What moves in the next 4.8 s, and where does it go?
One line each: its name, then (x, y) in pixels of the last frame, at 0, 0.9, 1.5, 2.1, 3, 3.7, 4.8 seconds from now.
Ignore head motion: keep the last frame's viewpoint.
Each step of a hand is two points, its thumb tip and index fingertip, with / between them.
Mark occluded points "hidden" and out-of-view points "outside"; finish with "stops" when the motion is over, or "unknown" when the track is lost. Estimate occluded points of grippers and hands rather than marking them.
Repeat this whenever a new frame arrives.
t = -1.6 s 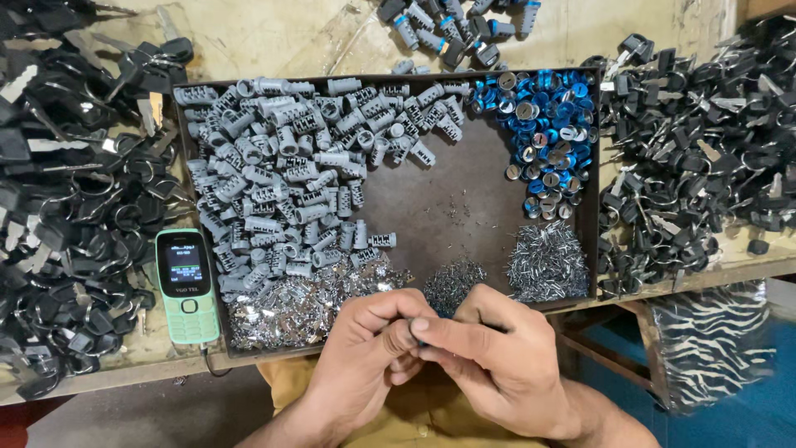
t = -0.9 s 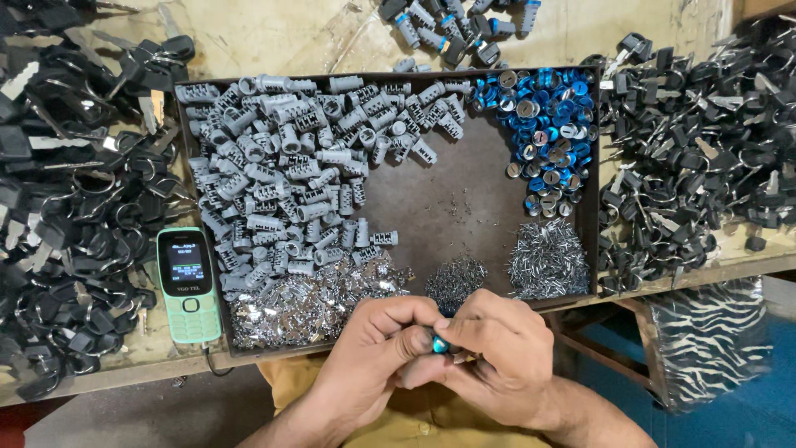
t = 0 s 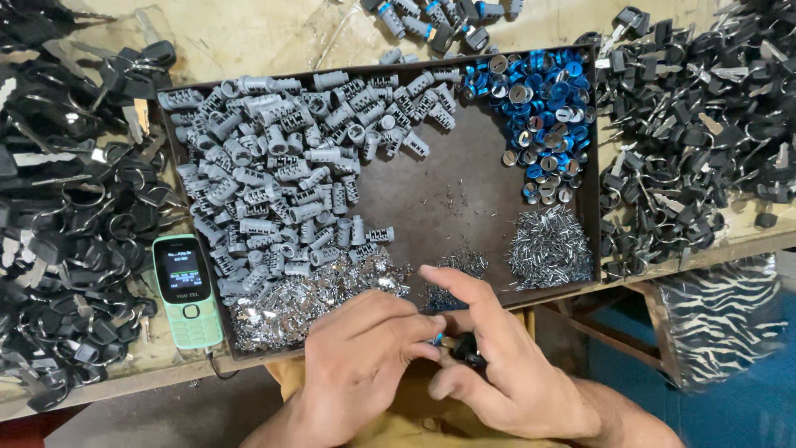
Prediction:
grey lock cylinder with blue cap: (435, 340) (460, 181) (457, 138) stops
black-headed keys on a ring: (466, 351) (513, 184) (475, 110) stops
left hand: (427, 346)/(432, 322) (381, 314)/(349, 281) (328, 314)/(321, 307) (359, 342)/(347, 327) (412, 366)/(403, 358) (392, 332)/(394, 329) (431, 331)/(427, 334)
right hand: (434, 375)/(434, 270) (494, 197)/(496, 174) (388, 299)/(365, 281) (400, 310)/(382, 299) (420, 368)/(425, 359) (515, 246)/(517, 232) (458, 329)/(456, 324)

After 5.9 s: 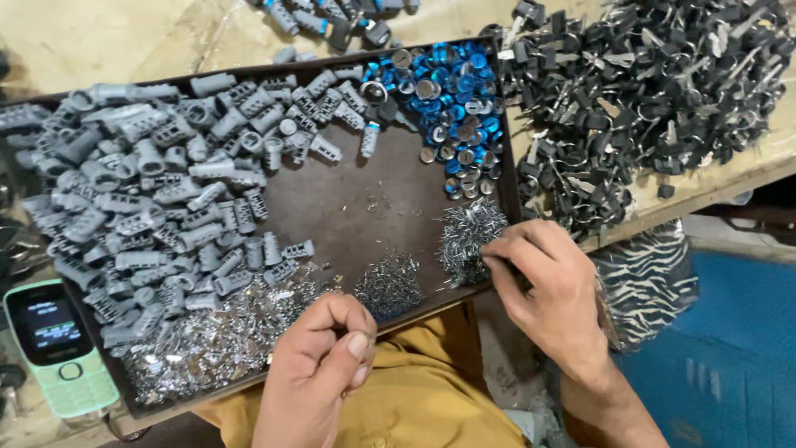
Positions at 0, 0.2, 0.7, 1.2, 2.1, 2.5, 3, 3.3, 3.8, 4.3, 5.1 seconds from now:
grey slotted lock cylinder: (297, 250) (297, 250) (297, 250) (297, 250) (297, 250) (297, 250) (297, 250) (297, 250) (290, 242) (384, 311) (371, 323)
left hand: (363, 340)/(359, 336) (366, 343)/(360, 340) (379, 331)/(380, 335) (362, 341)/(366, 342) (363, 337)/(367, 339) (364, 338)/(362, 340) (364, 336)/(362, 336) (365, 337)/(363, 338) (271, 337)/(271, 342) (318, 342)/(316, 347) (328, 341)/(319, 338)
right hand: (495, 258)/(495, 248) (509, 248)/(510, 237) (389, 333)/(405, 328) (379, 340)/(391, 333) (382, 340)/(393, 331) (379, 341)/(387, 332) (376, 341)/(386, 331) (389, 332)/(397, 320) (280, 258)/(245, 240) (370, 321)/(358, 290) (368, 324)/(349, 306)

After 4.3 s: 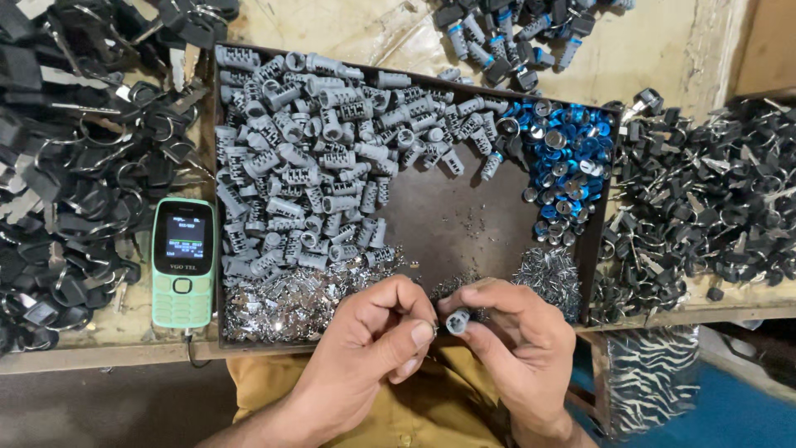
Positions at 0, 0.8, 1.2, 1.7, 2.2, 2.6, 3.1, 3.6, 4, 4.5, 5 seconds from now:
grey lock cylinder with blue cap: (491, 164) (491, 164) (491, 164) (491, 164) (491, 164) (491, 164) (514, 135) (474, 391) (473, 409) hidden hidden
black-headed keys on a ring: (511, 141) (511, 141) (511, 141) (511, 141) (511, 141) (511, 141) (542, 162) (470, 357) (467, 365) hidden hidden
grey slotted lock cylinder: (458, 321) (445, 329) (411, 319) (449, 330) (435, 340) (428, 321) (405, 316) (415, 327) (441, 339) hidden hidden
blue metal lock cap: hidden hidden hidden (473, 318) (452, 340) (451, 322) (420, 314) (435, 336) (461, 345) hidden hidden
left hand: (430, 329)/(423, 333) (434, 331)/(426, 325) (423, 323)/(420, 314) (453, 337)/(449, 327) (454, 348)/(443, 325) (450, 329)/(449, 316) (417, 315)/(425, 304) (432, 340)/(437, 322) (431, 382)/(457, 352) (361, 329)/(356, 319) (396, 352)/(391, 335)
right hand: (466, 326)/(470, 295) (464, 328)/(462, 306) (493, 261)/(504, 241) (471, 334)/(466, 301) (461, 374)/(457, 334) (480, 333)/(497, 291) (567, 165)/(573, 146) (488, 367)/(494, 335) (464, 366)/(477, 335) (471, 274)/(468, 256) (430, 332)/(434, 324)

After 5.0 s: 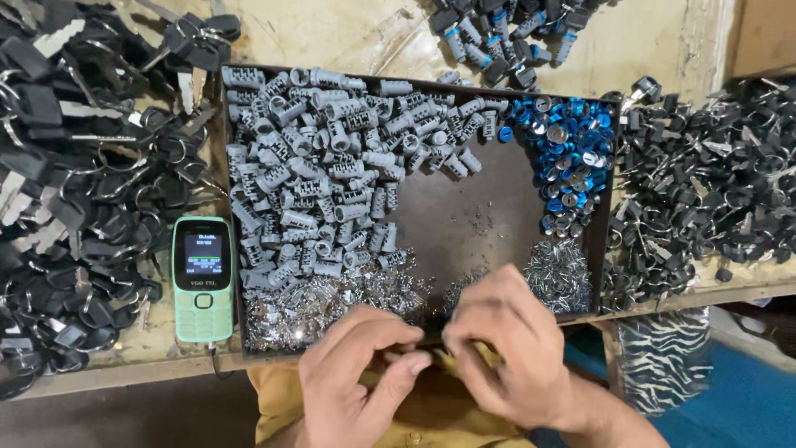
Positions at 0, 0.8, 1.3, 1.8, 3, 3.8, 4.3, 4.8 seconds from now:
left hand: (415, 354)/(409, 338) (414, 344)/(406, 347) (448, 336)/(441, 339) (452, 350)/(443, 355) (431, 331)/(426, 332) (471, 338)/(469, 340) (473, 336)/(468, 341) (476, 333)/(471, 337)
right hand: (447, 332)/(451, 325) (472, 267)/(472, 257) (467, 341)/(472, 332) (468, 349)/(474, 339) (609, 278)/(611, 280) (490, 344)/(508, 338) (484, 339)/(502, 335) (483, 334)/(499, 328)

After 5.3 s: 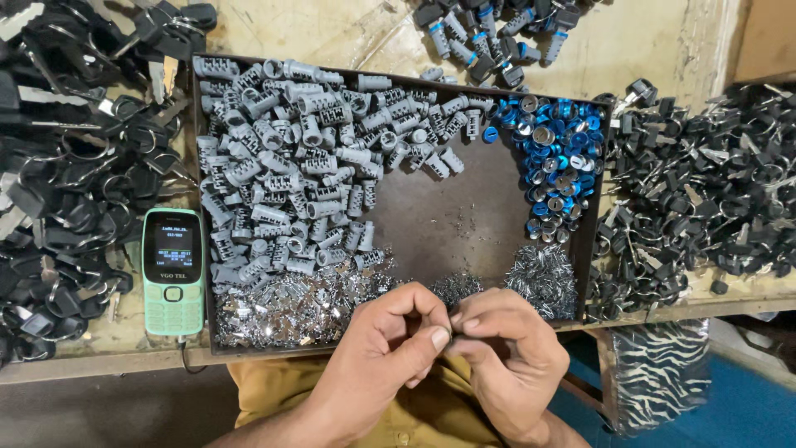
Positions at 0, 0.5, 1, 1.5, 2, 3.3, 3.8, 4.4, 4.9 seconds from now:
grey slotted lock cylinder: hidden hidden (396, 236) (429, 318) (437, 343) hidden (420, 327) (439, 346) (436, 376)
blue metal lock cap: hidden hidden hidden hidden hidden hidden (462, 291) (451, 335) (441, 379)
left hand: (444, 334)/(441, 338) (362, 307)/(362, 309) (357, 315)/(352, 321) (399, 335)/(391, 339) (418, 344)/(404, 348) (387, 331)/(385, 327) (415, 339)/(413, 329) (437, 356)/(433, 347) (436, 366)/(433, 298)
right hand: (451, 340)/(472, 326) (429, 259)/(444, 229) (401, 252)/(383, 214) (437, 325)/(438, 302) (452, 339)/(428, 319) (508, 173)/(516, 148) (479, 299)/(468, 279) (460, 350)/(457, 324) (428, 391)/(443, 346)

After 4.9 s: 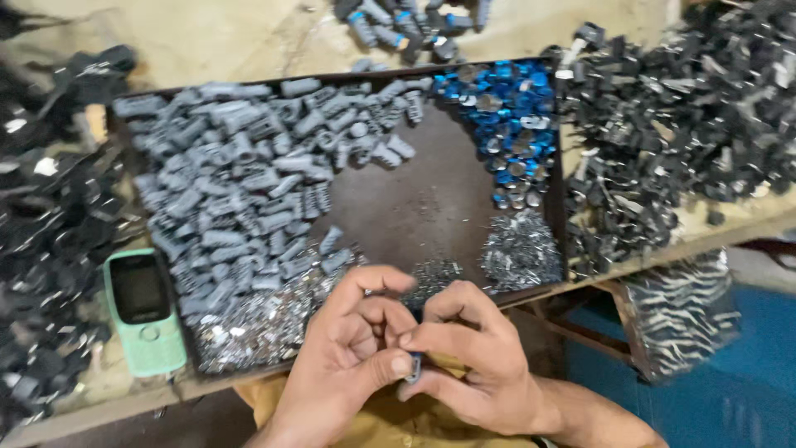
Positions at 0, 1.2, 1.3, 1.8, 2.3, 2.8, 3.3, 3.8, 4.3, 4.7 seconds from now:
grey slotted lock cylinder: (408, 366) (417, 319) (424, 321) (421, 335) (415, 335) (407, 349) (424, 354) (412, 271) (400, 190) (390, 126)
blue metal lock cap: (414, 368) (424, 321) (431, 322) (428, 328) (424, 334) (414, 353) (431, 356) (420, 277) (409, 198) (400, 137)
black-headed keys on a ring: hidden (740, 249) (566, 307) (464, 335) (446, 326) (484, 329) (473, 352) (451, 369) (429, 251) (411, 152)
left hand: (406, 357)/(396, 289) (412, 329)/(416, 310) (420, 331)/(422, 309) (410, 343)/(416, 319) (419, 336)/(420, 315) (406, 340)/(420, 344) (421, 344)/(429, 348) (432, 374)/(436, 348) (195, 367)/(169, 361) (145, 393)/(129, 352)
right hand: (406, 382)/(409, 335) (724, 262)/(719, 236) (575, 311)/(564, 278) (451, 339)/(463, 329) (445, 334)/(435, 302) (417, 360)/(416, 325) (414, 392)/(444, 329) (419, 392)/(398, 309) (430, 185)/(417, 147) (347, 313)/(339, 305)

